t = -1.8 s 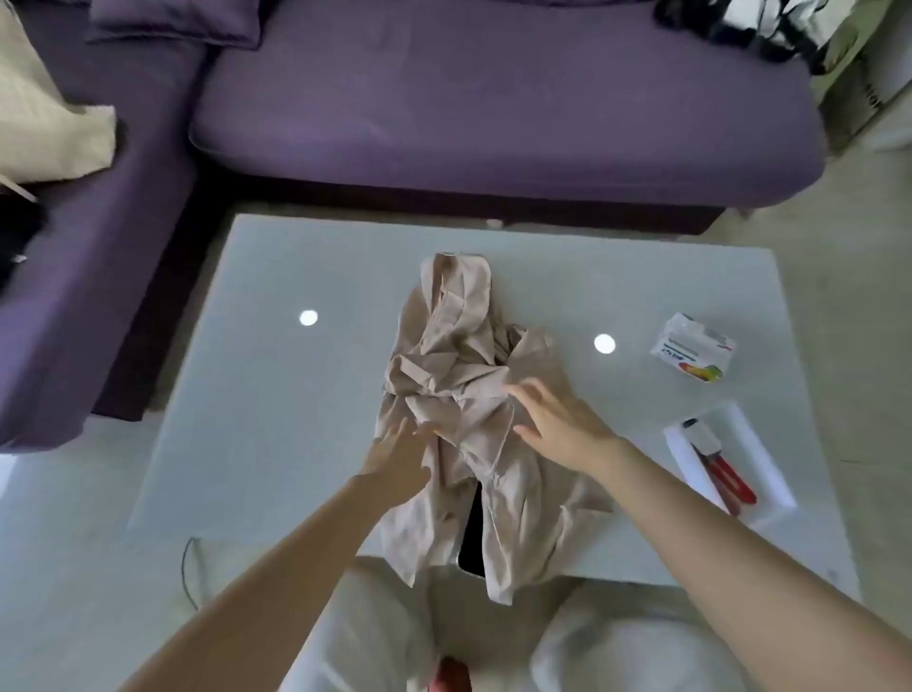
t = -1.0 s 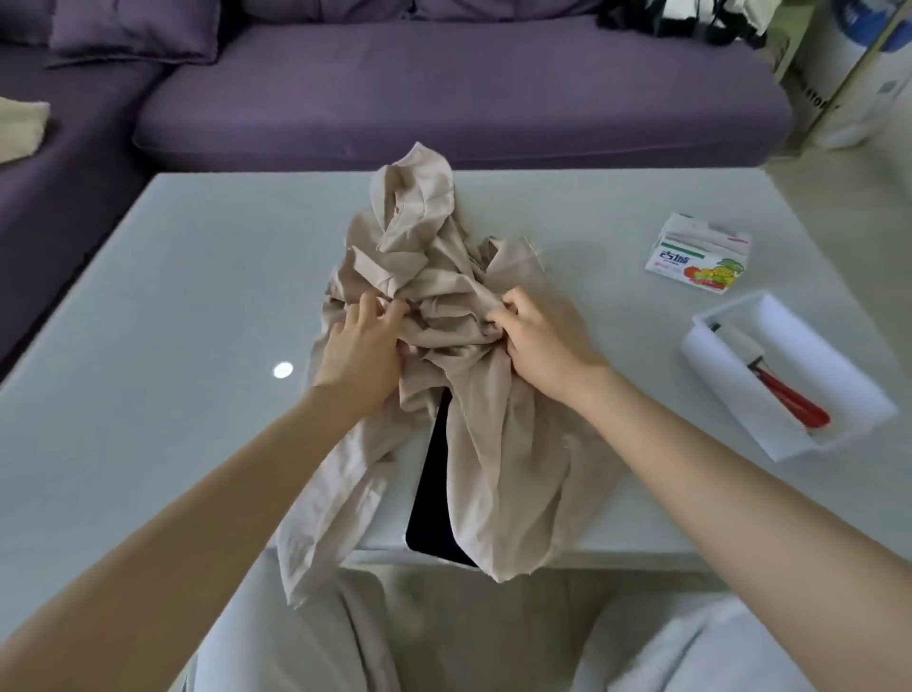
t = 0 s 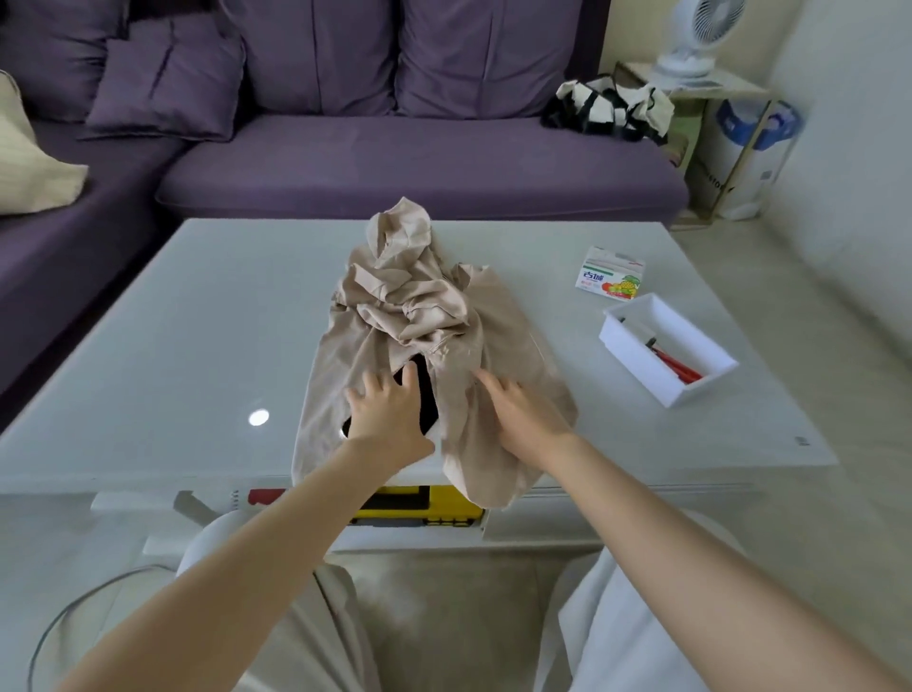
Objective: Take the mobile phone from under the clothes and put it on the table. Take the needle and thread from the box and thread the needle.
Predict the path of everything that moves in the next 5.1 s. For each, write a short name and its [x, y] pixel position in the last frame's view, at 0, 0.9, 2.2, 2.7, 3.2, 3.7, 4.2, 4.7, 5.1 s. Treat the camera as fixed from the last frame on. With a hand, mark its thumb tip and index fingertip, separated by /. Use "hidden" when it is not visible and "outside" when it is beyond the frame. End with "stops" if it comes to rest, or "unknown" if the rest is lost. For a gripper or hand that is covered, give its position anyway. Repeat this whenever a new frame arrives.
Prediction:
beige shirt: [425, 342] [394, 362] stops
black mobile phone: [416, 397] [181, 429] [183, 440] stops
white plastic box: [665, 350] [665, 350] [579, 363] [560, 380] stops
spool of white thread: [636, 330] [636, 330] [636, 330] [636, 330] [522, 381] [506, 365] [486, 404] [461, 394] [451, 391]
left hand: [426, 436]/[404, 369] [223, 443]/[162, 427] [464, 415]/[463, 387] [503, 401]/[511, 376] [496, 402]/[509, 381] [489, 380]/[486, 334] [490, 425]/[485, 386] [449, 417]/[459, 394] [440, 405]/[446, 396]
right hand: [508, 412]/[474, 362] [391, 422]/[363, 398] [594, 401]/[571, 374] [565, 382]/[552, 363] [533, 388]/[535, 388] [506, 381]/[513, 355] [491, 429]/[489, 393] [473, 399]/[469, 398] [464, 391]/[458, 395]

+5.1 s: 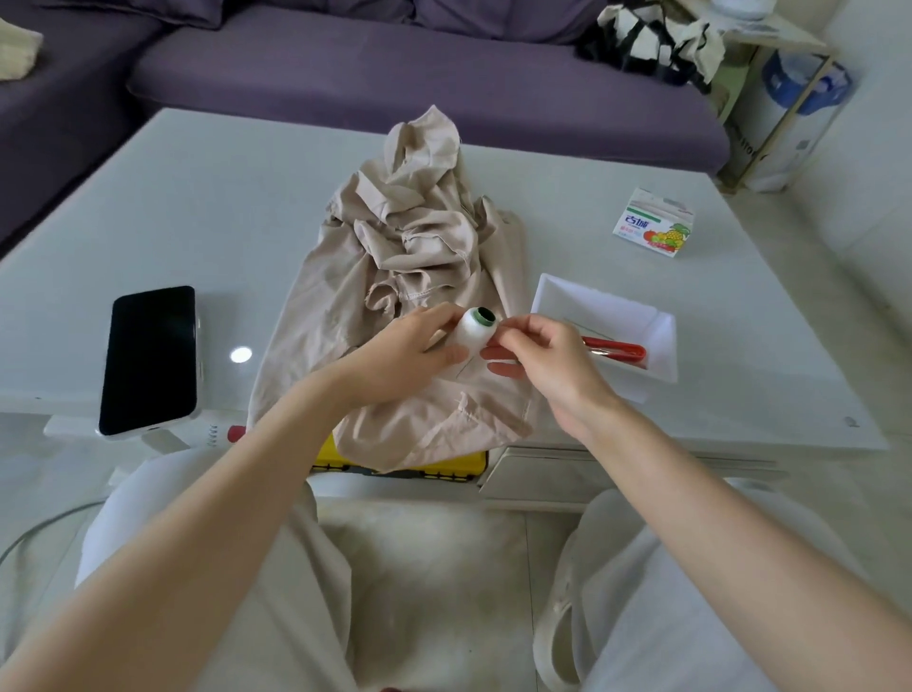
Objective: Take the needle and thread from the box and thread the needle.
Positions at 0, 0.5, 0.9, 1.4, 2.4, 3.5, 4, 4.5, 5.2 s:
spool of white thread: [472, 332] [456, 316] [446, 303] [469, 291] [487, 317] [521, 337] [606, 361] [619, 377] [619, 377]
sewing needle: hidden hidden hidden hidden hidden [562, 387] [562, 387] [562, 387] [535, 348]
left hand: [467, 344]/[474, 334] [445, 344]/[451, 345] [438, 333]/[436, 331] [463, 308]/[457, 315] [467, 330]/[481, 332] [507, 352]/[501, 341] [585, 368]/[589, 340] [553, 367]/[554, 362] [529, 367]/[539, 370]
right hand: [495, 331]/[489, 334] [488, 310]/[485, 313] [519, 308]/[518, 314] [554, 312]/[549, 312] [556, 337]/[546, 326] [595, 287]/[599, 294] [653, 319]/[651, 313] [631, 332]/[636, 332] [621, 342]/[622, 342]

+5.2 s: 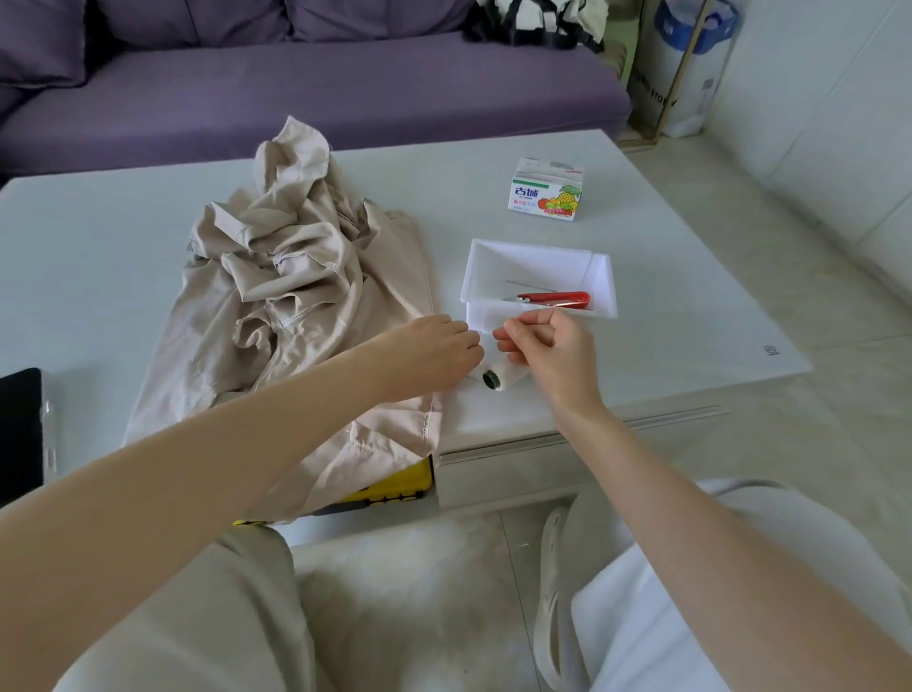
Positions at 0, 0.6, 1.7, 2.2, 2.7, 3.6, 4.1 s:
sewing needle: [428, 349] [388, 317] [403, 318] [399, 318] [401, 316] [407, 312] [407, 307]
left hand: [433, 370]/[438, 371] [384, 327]/[387, 337] [411, 318]/[421, 315] [407, 312]/[415, 317] [407, 310]/[413, 314] [418, 321]/[415, 323] [416, 314]/[415, 315]
right hand: [512, 323]/[515, 322] [469, 295]/[476, 297] [418, 308]/[426, 306] [403, 308]/[408, 295] [414, 314]/[411, 312] [425, 300]/[432, 304] [418, 293]/[426, 297]

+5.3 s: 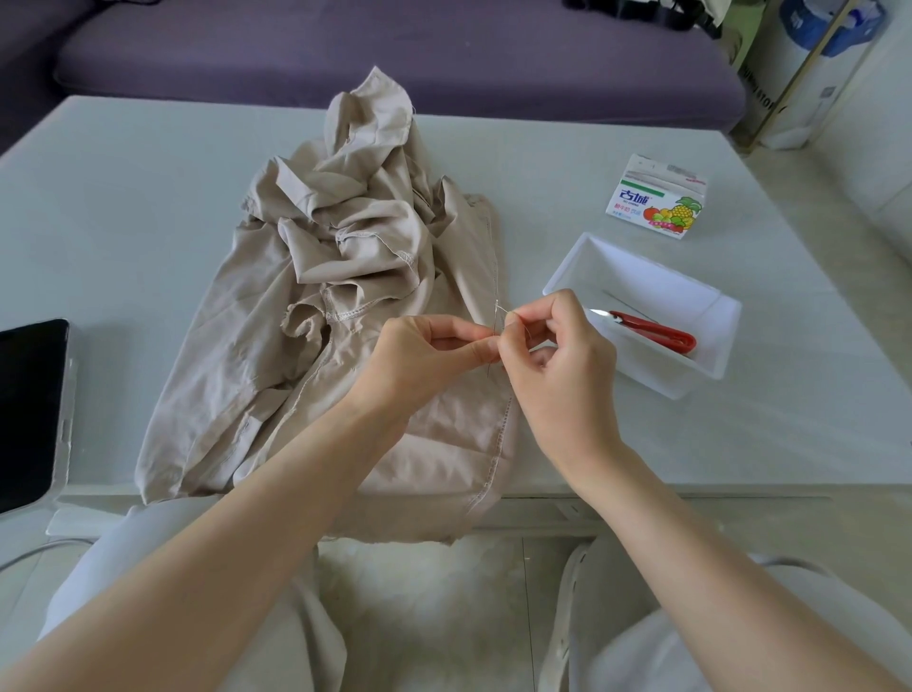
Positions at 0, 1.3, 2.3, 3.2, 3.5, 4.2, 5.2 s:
sewing needle: [496, 328] [499, 337] hidden [476, 322] hidden hidden [475, 349]
left hand: [510, 343]/[502, 342] [501, 348]/[496, 343] [498, 347]/[497, 343] [476, 309]/[481, 316] [474, 308]/[479, 313] [480, 313]/[484, 318] [482, 326]/[490, 308]
right hand: [510, 319]/[515, 324] [510, 313]/[507, 318] [490, 316]/[485, 325] [488, 313]/[484, 319] [485, 314]/[484, 311] [481, 315]/[485, 296] [499, 309]/[492, 312]

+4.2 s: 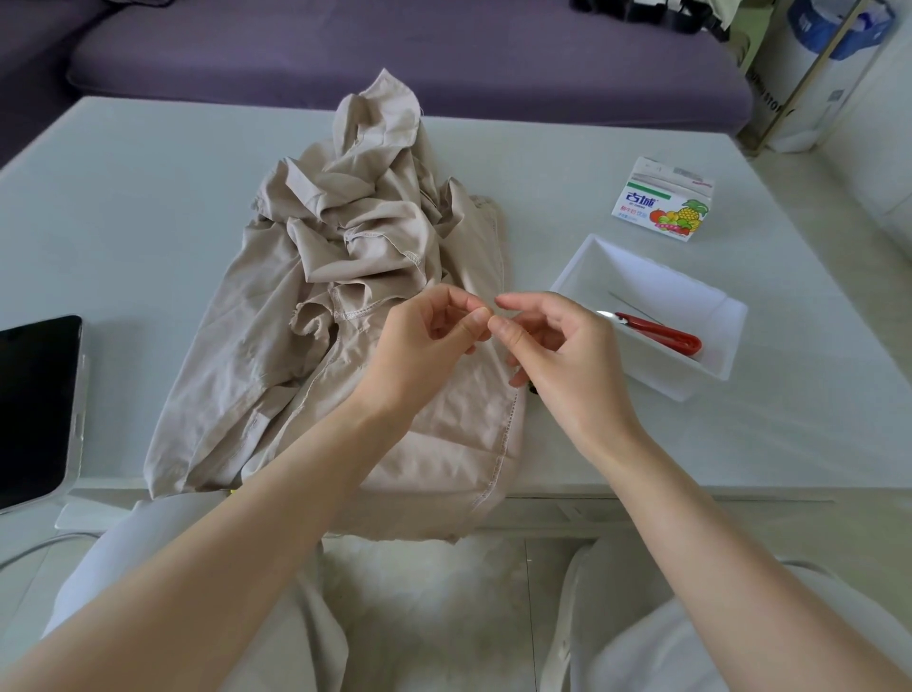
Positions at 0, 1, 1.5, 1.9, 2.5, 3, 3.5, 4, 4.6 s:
sewing needle: hidden [482, 349] [497, 337] [494, 327] [497, 328] [498, 327] stops
left hand: [487, 314]/[491, 318] [489, 326]/[497, 309] [504, 335]/[502, 334] [499, 325]/[500, 330] [503, 325]/[503, 333] [501, 325]/[503, 334] [502, 324]/[507, 332] [511, 328]/[509, 332] [513, 330]/[507, 332]
right hand: [488, 315]/[492, 297] [506, 310]/[499, 313] [512, 309]/[507, 312] [519, 299]/[515, 301] [521, 307]/[523, 312] [520, 309]/[526, 313] stops

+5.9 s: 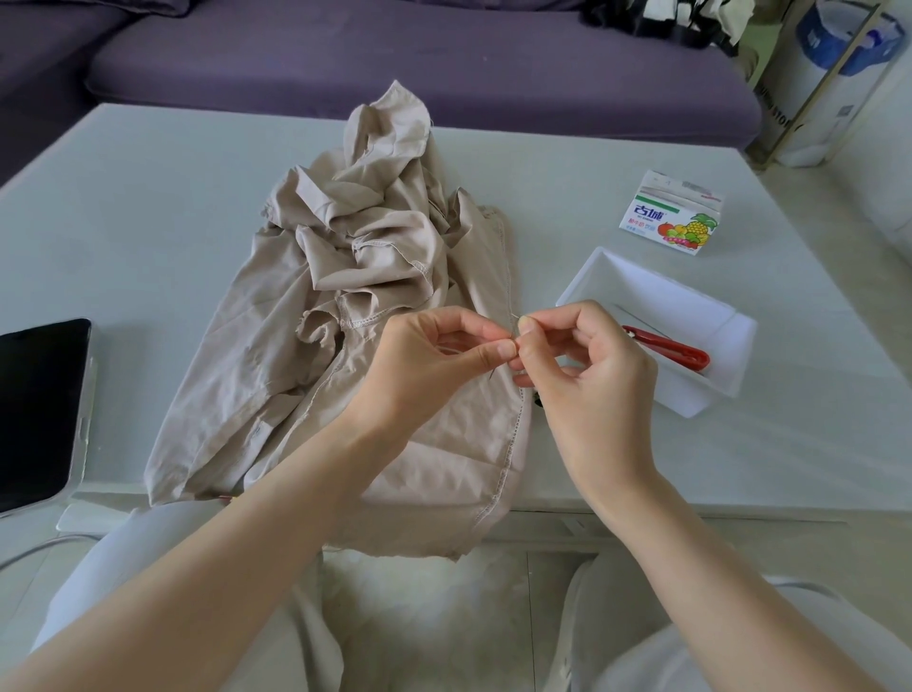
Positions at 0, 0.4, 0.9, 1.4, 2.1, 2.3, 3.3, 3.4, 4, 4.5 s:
sewing needle: [509, 344] [505, 350] [490, 352] [476, 348] [453, 342] [440, 341] [431, 343] [434, 346] [450, 357] [451, 359]
left hand: [516, 350]/[511, 345] [513, 345]/[508, 341] [469, 349]/[470, 354] [464, 343]/[465, 343] [466, 331]/[473, 345] [454, 326]/[467, 355] [443, 334]/[456, 345] [446, 337]/[457, 348] [459, 355]/[462, 357] [458, 357]/[464, 358]
right hand: [522, 322]/[528, 325] [518, 326]/[512, 331] [532, 316]/[522, 325] [551, 304]/[542, 318] [477, 332]/[473, 339] [463, 334]/[461, 341] [441, 346]/[444, 337] [450, 343]/[448, 341] [479, 320]/[474, 328] [472, 324]/[467, 333]

